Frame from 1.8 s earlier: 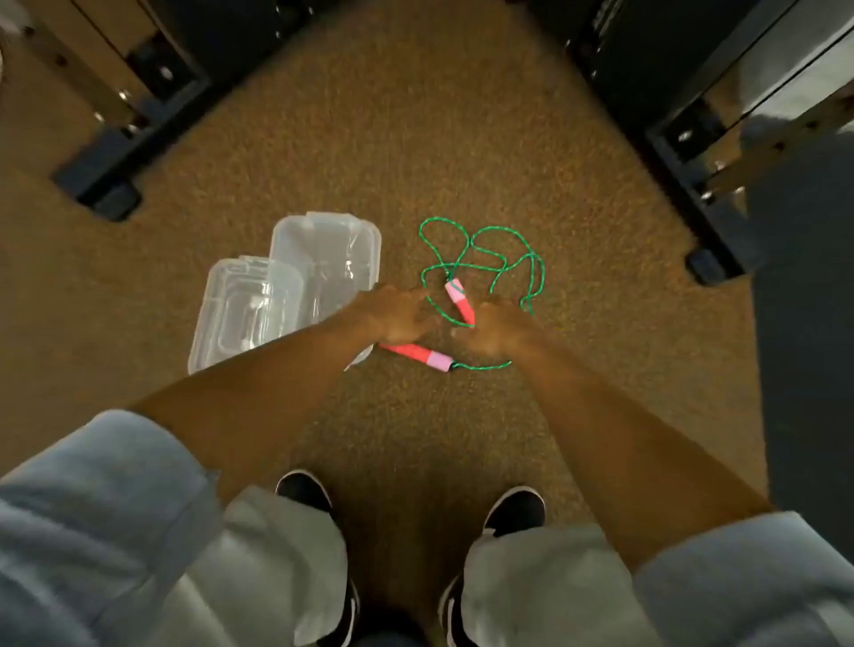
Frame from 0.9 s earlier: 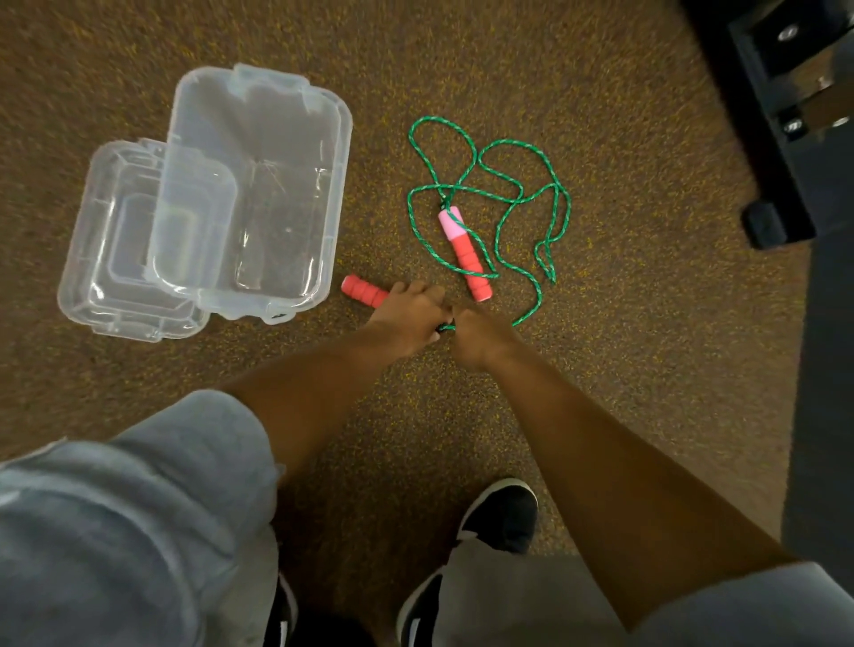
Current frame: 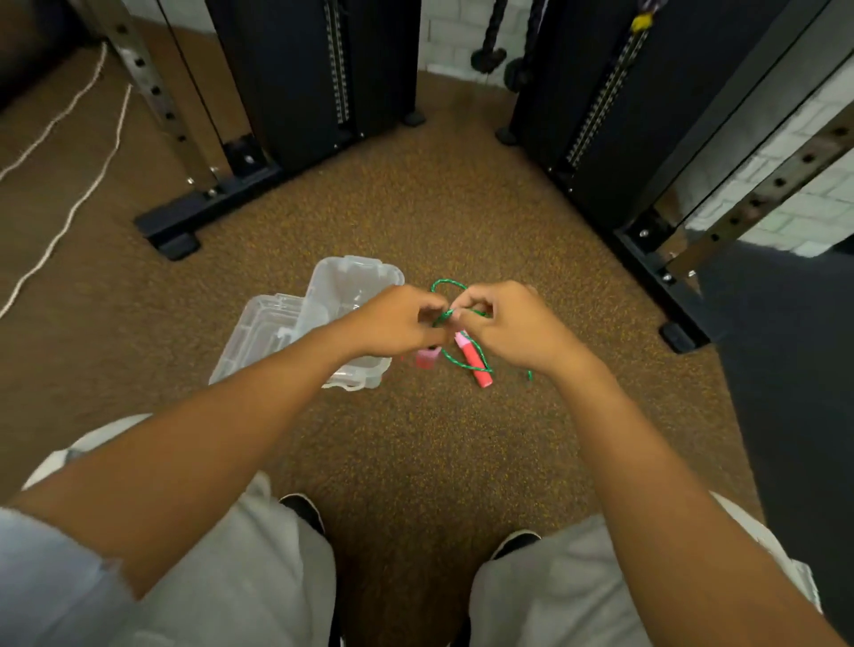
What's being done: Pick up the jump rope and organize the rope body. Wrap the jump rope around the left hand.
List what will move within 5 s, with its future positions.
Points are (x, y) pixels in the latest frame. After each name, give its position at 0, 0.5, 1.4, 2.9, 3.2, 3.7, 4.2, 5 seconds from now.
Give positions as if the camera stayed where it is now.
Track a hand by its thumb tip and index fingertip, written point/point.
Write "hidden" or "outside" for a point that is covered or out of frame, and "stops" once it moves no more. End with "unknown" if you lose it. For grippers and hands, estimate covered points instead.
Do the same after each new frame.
green jump rope with pink and red handles: (450, 320) (439, 332) (427, 318) (428, 321) (431, 324) (439, 317) (420, 301) (442, 311)
left hand: (454, 334)/(430, 338) (451, 305)/(468, 316) (435, 295)/(460, 249) (445, 263)/(472, 259) (450, 293)/(472, 256) (451, 276)/(466, 232) (426, 251)/(442, 201) (455, 263)/(481, 250)
right hand: (457, 315)/(453, 326) (470, 287)/(469, 281) (446, 288)/(445, 283) (441, 307)/(428, 296) (459, 298)/(450, 287) (470, 299)/(448, 281) (438, 328)/(446, 352) (475, 276)/(462, 267)

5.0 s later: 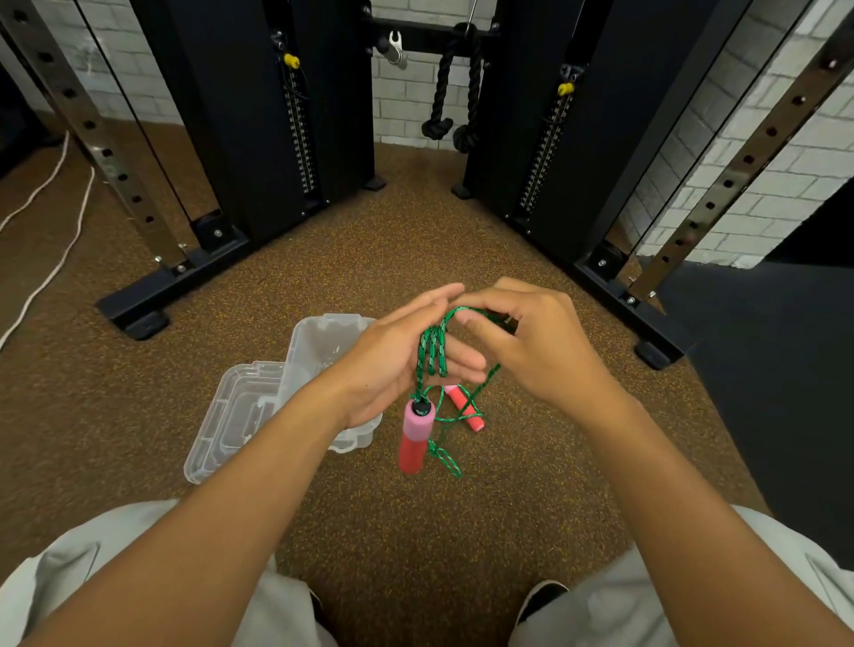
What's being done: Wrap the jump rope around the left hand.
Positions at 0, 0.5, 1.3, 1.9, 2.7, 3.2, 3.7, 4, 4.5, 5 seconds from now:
green jump rope with pink and red handles: (432, 354) (417, 332) (450, 356) (433, 328) (424, 360) (442, 344) (420, 319) (435, 338) (452, 355) (451, 345)
left hand: (443, 303)/(464, 288) (411, 269)/(412, 258) (446, 286)/(470, 280) (404, 261)/(432, 255) (416, 270)/(460, 268) (402, 258)/(470, 277) (372, 245)/(411, 240) (397, 258)/(433, 259) (427, 263)/(472, 261) (415, 257)/(466, 250)
right hand: (464, 313)/(450, 306) (446, 366)/(455, 385) (471, 319)/(475, 334) (447, 362)/(451, 391) (435, 352)/(432, 368) (470, 331)/(458, 345) (436, 387)/(442, 402) (460, 351)/(467, 364) (484, 324)/(474, 305) (472, 349)/(450, 341)

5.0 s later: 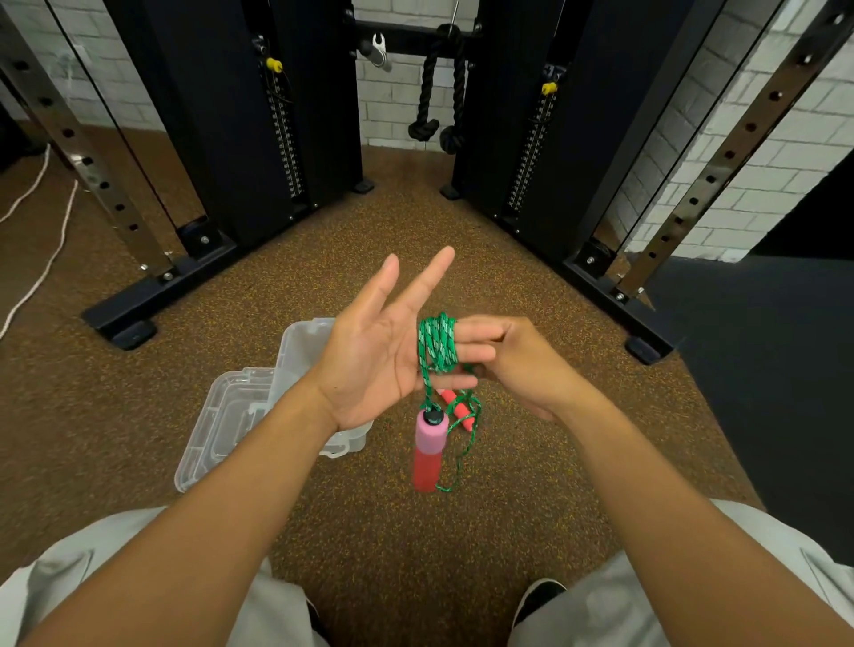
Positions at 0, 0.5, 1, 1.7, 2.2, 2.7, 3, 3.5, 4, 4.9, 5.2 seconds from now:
green jump rope with pink and red handles: (436, 347) (384, 301) (414, 364) (431, 363) (400, 318) (380, 301) (394, 316) (442, 361) (415, 314) (438, 369) (434, 346)
left hand: (396, 259)/(449, 252) (335, 232)/(373, 216) (442, 355)/(446, 276) (431, 348)/(433, 279) (394, 287)/(391, 239) (361, 269)/(351, 228) (377, 263)/(378, 237) (423, 280)/(453, 273) (362, 243)/(394, 230) (413, 286)/(459, 287) (374, 256)/(450, 275)
right hand: (458, 350)/(437, 343) (424, 375)/(440, 396) (444, 338)/(430, 337) (450, 331)/(447, 325) (435, 337)/(431, 330) (420, 348)/(426, 386) (397, 372)/(431, 398) (461, 321)/(455, 324) (434, 357)/(420, 357) (469, 336)/(462, 335) (467, 306)/(466, 322)

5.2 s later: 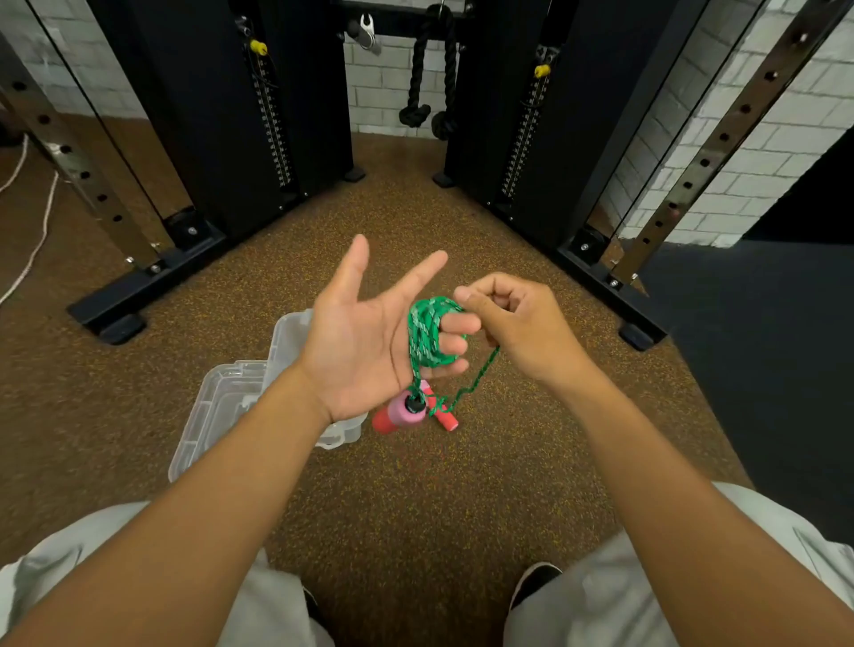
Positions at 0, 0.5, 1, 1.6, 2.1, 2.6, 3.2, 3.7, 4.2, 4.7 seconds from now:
green jump rope with pink and red handles: (427, 334) (413, 316) (387, 312) (396, 337) (382, 309) (382, 322) (420, 361) (406, 314) (384, 310) (414, 376)
left hand: (363, 242)/(442, 261) (351, 231)/(397, 235) (337, 240)/(366, 227) (321, 243)/(408, 252) (309, 237)/(362, 231) (357, 250)/(362, 236) (378, 261)/(441, 267) (318, 238)/(375, 225) (345, 248)/(353, 220) (398, 274)/(449, 294)
right hand: (459, 293)/(459, 309) (431, 338)/(425, 357) (431, 351)/(443, 370) (438, 306)/(425, 319) (406, 359)/(417, 379) (404, 364)/(427, 387) (440, 316)/(434, 322) (426, 337)/(426, 367) (422, 381)/(419, 399) (434, 353)/(437, 357)

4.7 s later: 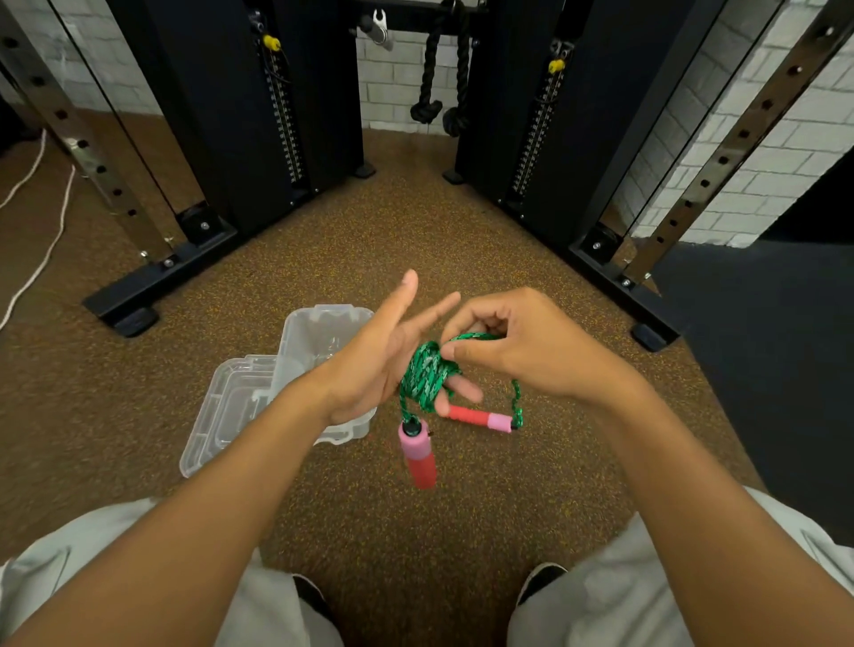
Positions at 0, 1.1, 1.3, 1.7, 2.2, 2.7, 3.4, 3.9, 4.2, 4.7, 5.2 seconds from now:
green jump rope with pink and red handles: (426, 374) (385, 300) (378, 289) (371, 275) (400, 296) (438, 357) (406, 310) (434, 357) (432, 346) (426, 312) (397, 295)
left hand: (411, 270)/(462, 291) (294, 228)/(385, 222) (280, 224)/(365, 214) (265, 224)/(328, 214) (343, 234)/(377, 211) (383, 254)/(455, 264) (392, 254)/(412, 227) (410, 266)/(453, 257) (367, 243)/(448, 255) (349, 236)/(413, 227) (324, 221)/(379, 214)
right hand: (446, 350)/(449, 354) (457, 314)/(445, 305) (463, 304)/(445, 313) (438, 328)/(435, 346) (421, 348)/(430, 364) (463, 318)/(454, 320) (418, 376)/(441, 397) (459, 330)/(457, 339) (463, 313)/(456, 315) (438, 353)/(439, 375) (446, 335)/(443, 352)

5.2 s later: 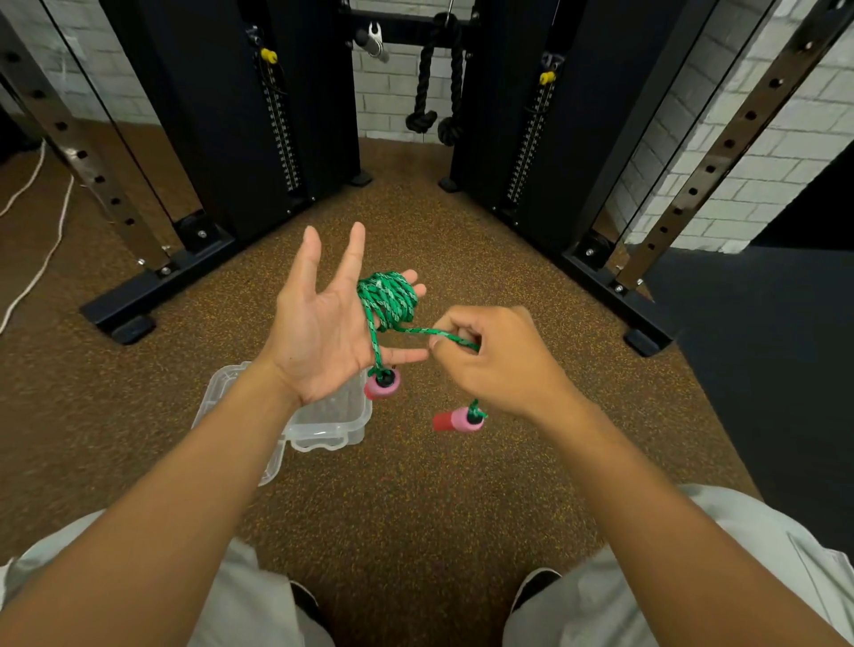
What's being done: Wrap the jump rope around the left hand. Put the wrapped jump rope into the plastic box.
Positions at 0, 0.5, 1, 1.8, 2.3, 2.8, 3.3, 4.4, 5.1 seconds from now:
green jump rope with pink and red handles: (387, 302) (418, 358) (415, 347) (390, 302) (420, 359) (409, 345) (391, 354) (425, 378) (410, 385)
left hand: (316, 230)/(370, 223) (393, 273)/(439, 276) (393, 274)/(444, 270) (368, 254)/(369, 225) (446, 346)/(440, 267) (428, 337)/(430, 283) (419, 344)/(431, 297) (443, 374)/(450, 299) (413, 408)/(425, 348)
right hand: (435, 340)/(433, 357) (440, 347)/(439, 341) (449, 319)/(442, 320) (419, 360)/(420, 376) (460, 333)/(438, 330) (472, 330)/(452, 313) (456, 324)/(445, 318) (441, 365)/(438, 332) (408, 408)/(393, 347)

